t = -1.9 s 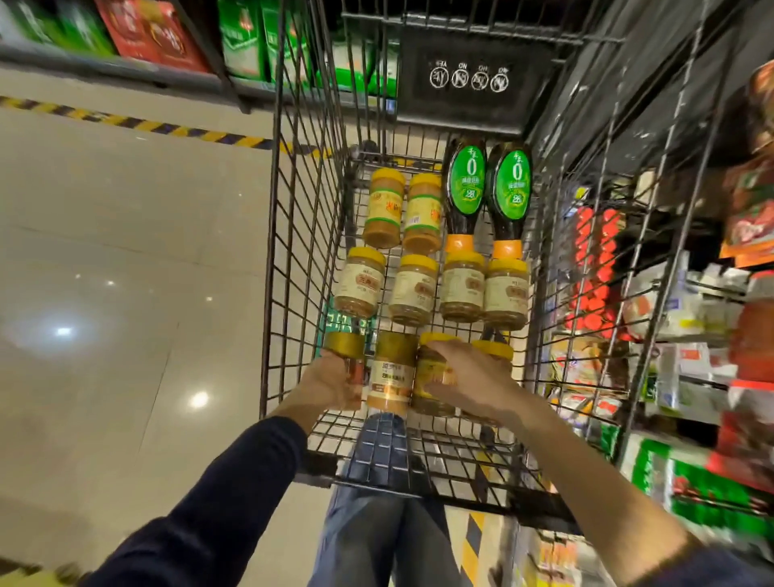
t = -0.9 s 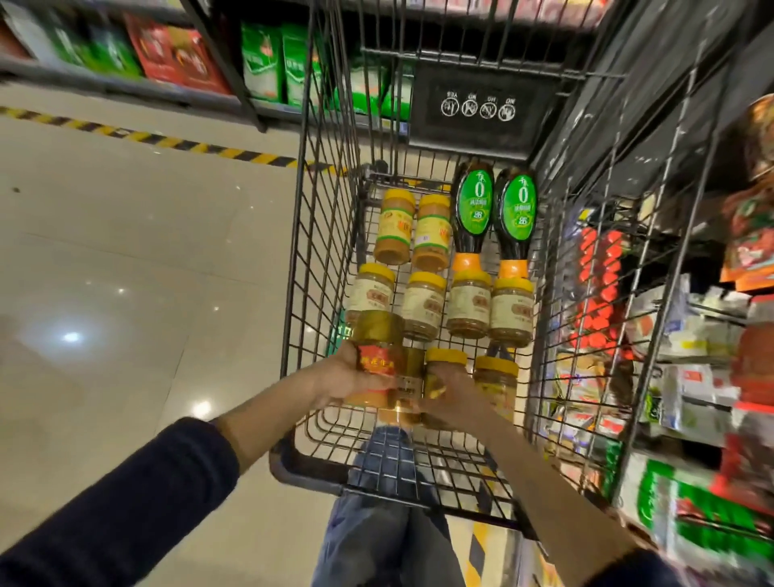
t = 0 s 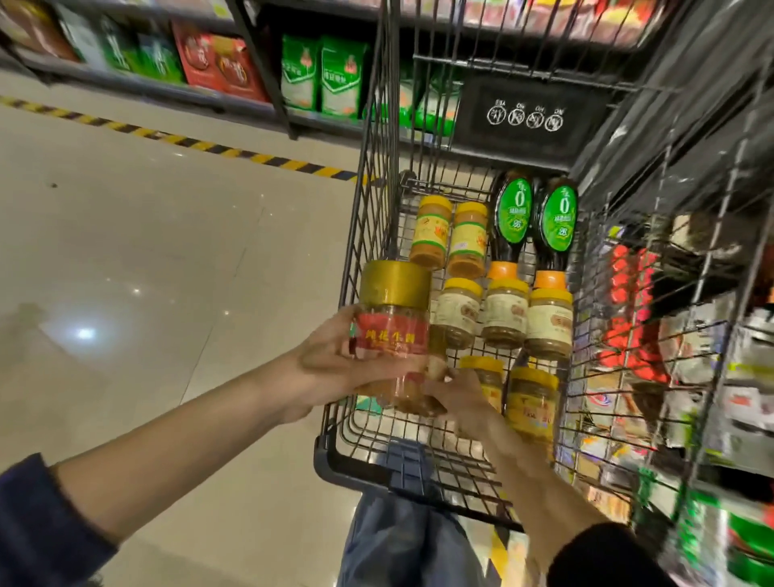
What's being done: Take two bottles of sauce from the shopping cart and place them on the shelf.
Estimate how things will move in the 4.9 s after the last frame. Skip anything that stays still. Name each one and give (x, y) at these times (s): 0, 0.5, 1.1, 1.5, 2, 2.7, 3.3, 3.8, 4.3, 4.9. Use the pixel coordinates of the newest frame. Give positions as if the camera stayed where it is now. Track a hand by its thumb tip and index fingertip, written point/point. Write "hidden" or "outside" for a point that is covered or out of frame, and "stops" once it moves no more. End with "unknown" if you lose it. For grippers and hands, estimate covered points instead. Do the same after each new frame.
gold-lidded sauce jar with cream label: (432, 369) (719, 228) hidden hidden hidden hidden hidden hidden hidden hidden
right hand: (408, 382)/(421, 385) (605, 313)/(632, 256) unknown

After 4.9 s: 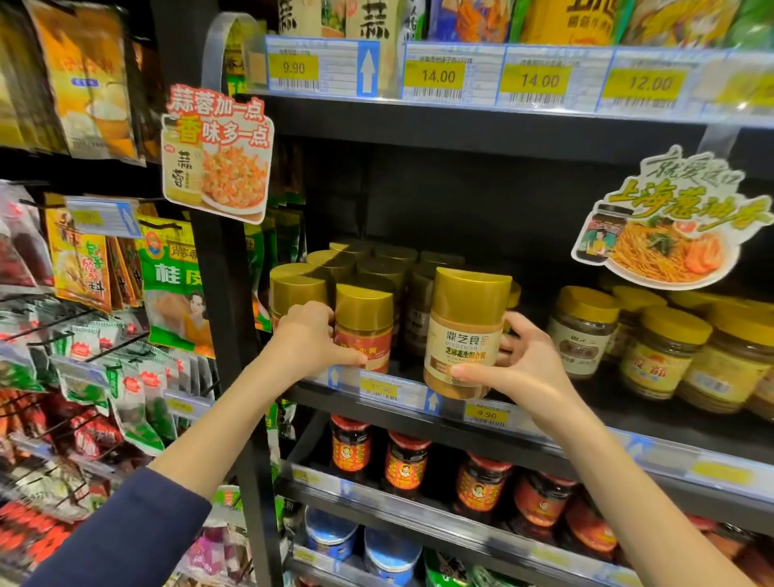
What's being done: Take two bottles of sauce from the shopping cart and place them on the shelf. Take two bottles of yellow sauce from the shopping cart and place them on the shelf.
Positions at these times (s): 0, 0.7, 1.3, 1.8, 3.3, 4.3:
gold-lidded sauce jar with cream label: (464, 334) (453, 323) (456, 323) (420, 336) (409, 361) hidden
left hand: (369, 359)/(345, 330) (482, 293)/(458, 241) (476, 287)/(456, 245) (441, 324)/(426, 264) (134, 579)/(166, 486) outside
right hand: (451, 376)/(469, 317) (438, 362)/(463, 302) (447, 361)/(468, 304) (453, 410)/(462, 350) (398, 564)/(395, 466) outside

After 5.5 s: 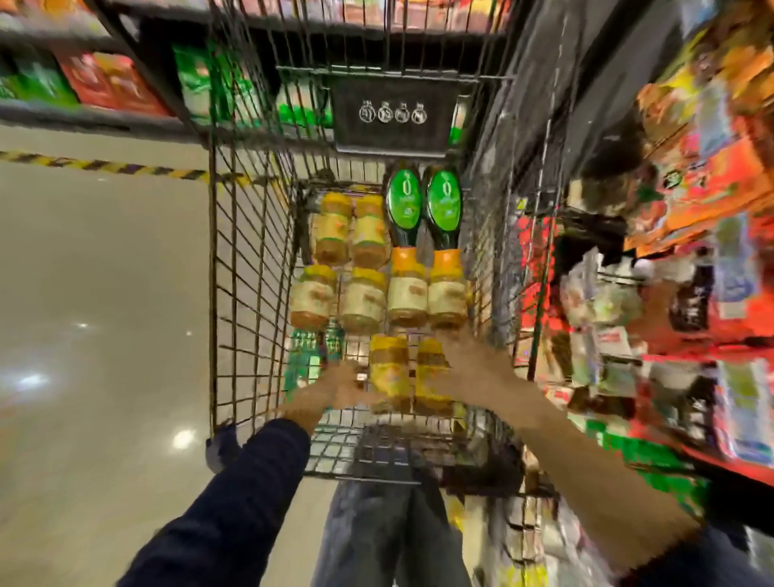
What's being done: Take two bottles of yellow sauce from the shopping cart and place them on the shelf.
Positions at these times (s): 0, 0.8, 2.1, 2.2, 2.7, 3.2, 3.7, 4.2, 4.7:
yellow-lidded sauce jar with yellow label: (389, 373) (385, 372) (364, 333) (368, 318) hidden hidden hidden hidden hidden
yellow-lidded sauce jar with yellow label: (434, 373) (436, 377) (440, 330) (464, 318) hidden hidden hidden hidden hidden
left hand: (387, 394)/(360, 379) (400, 401)/(398, 384) (386, 386)/(353, 327) (395, 388)/(353, 317) unknown
right hand: (421, 370)/(431, 318) (425, 395)/(435, 375) (417, 368)/(435, 335) (444, 378)/(462, 317) unknown

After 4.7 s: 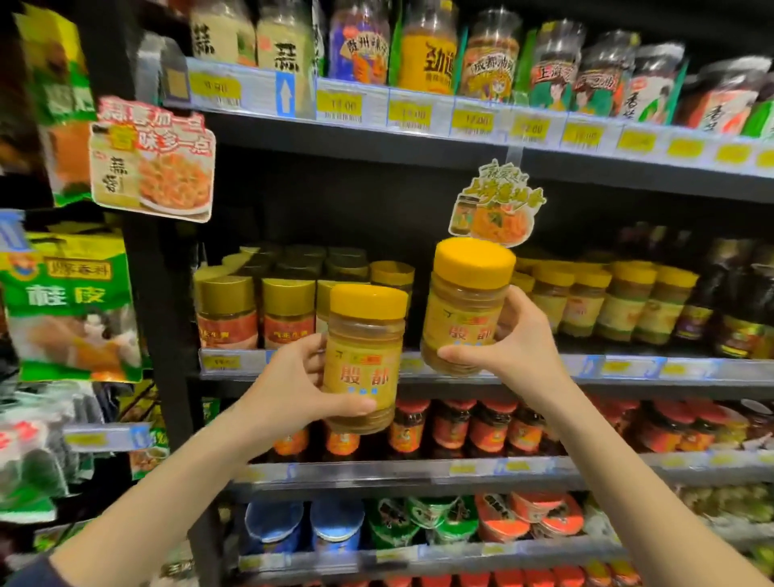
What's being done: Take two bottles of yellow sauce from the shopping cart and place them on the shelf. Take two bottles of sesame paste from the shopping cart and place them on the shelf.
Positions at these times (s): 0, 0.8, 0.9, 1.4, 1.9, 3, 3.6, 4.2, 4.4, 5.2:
yellow-lidded sauce jar with yellow label: (363, 357) (326, 355) (327, 355) (342, 354) (391, 339) (458, 304) (443, 320) (451, 316) (451, 316) hidden
yellow-lidded sauce jar with yellow label: (466, 306) (401, 308) (399, 309) (398, 313) hidden (399, 311) (399, 311) (399, 311) (399, 311) hidden
left hand: (376, 409)/(362, 344) (342, 393)/(329, 337) (345, 392)/(332, 336) (366, 390)/(346, 338) (420, 377)/(391, 323) (443, 389)/(402, 341) (437, 397)/(404, 340) (344, 425)/(327, 353) (195, 511)/(185, 431) unknown
right hand: (437, 349)/(471, 285) (386, 336)/(410, 294) (386, 339)/(408, 296) (380, 348)/(401, 300) (434, 278)/(430, 252) (464, 287)/(460, 252) (451, 310)/(441, 270) (385, 387)/(371, 338) (250, 474)/(223, 411) outside

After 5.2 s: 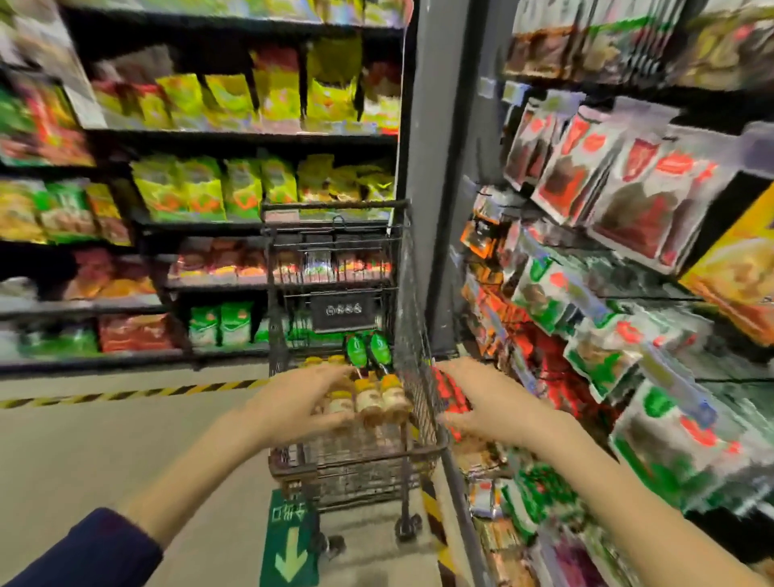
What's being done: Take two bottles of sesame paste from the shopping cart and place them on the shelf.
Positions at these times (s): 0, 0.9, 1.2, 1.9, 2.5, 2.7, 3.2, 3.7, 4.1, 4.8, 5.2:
sesame paste jar with pale label: hidden (310, 407) (310, 407) (311, 396) (308, 378) (308, 379) (316, 358) (337, 305) (365, 227) (448, 153) (526, 182)
sesame paste jar with pale label: (340, 405) (340, 405) (340, 405) (340, 405) (335, 408) (335, 411) (344, 381) (374, 314) (425, 223) (550, 159) (667, 222)
left hand: (360, 413)/(362, 358) (323, 389)/(311, 378) (324, 410)/(313, 416) (326, 402)/(327, 404) (323, 383)/(317, 392) (319, 388)/(315, 387) (327, 364)/(317, 367) (351, 314)/(335, 315) (378, 245)/(355, 229) (453, 179)/(439, 146) (511, 218)/(520, 177)
right hand: (432, 416)/(429, 357) (368, 361)/(373, 353) (363, 377)/(371, 375) (352, 399)/(358, 397) (324, 420)/(329, 417) (331, 420)/(335, 422) (337, 380)/(349, 390) (358, 326)/(371, 325) (406, 239)/(423, 232) (504, 180)/(547, 163) (578, 235)/(662, 222)

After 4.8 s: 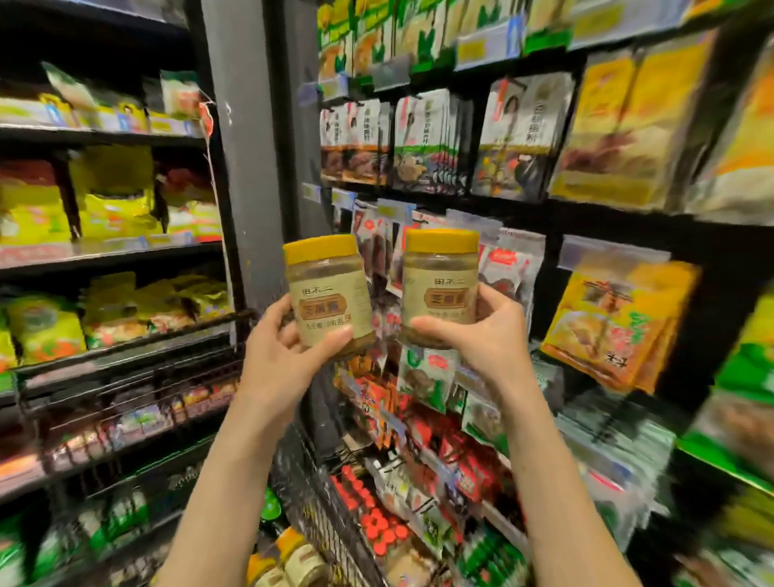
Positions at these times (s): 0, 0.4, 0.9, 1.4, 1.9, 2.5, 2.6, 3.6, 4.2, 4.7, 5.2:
sesame paste jar with pale label: (329, 297) (442, 330) outside hidden hidden hidden hidden hidden hidden hidden hidden
sesame paste jar with pale label: (439, 288) (605, 365) hidden hidden hidden hidden hidden hidden hidden hidden hidden
left hand: (351, 334)/(313, 288) (445, 379)/(427, 320) outside unknown
right hand: (407, 322)/(437, 291) (537, 397)/(592, 358) unknown

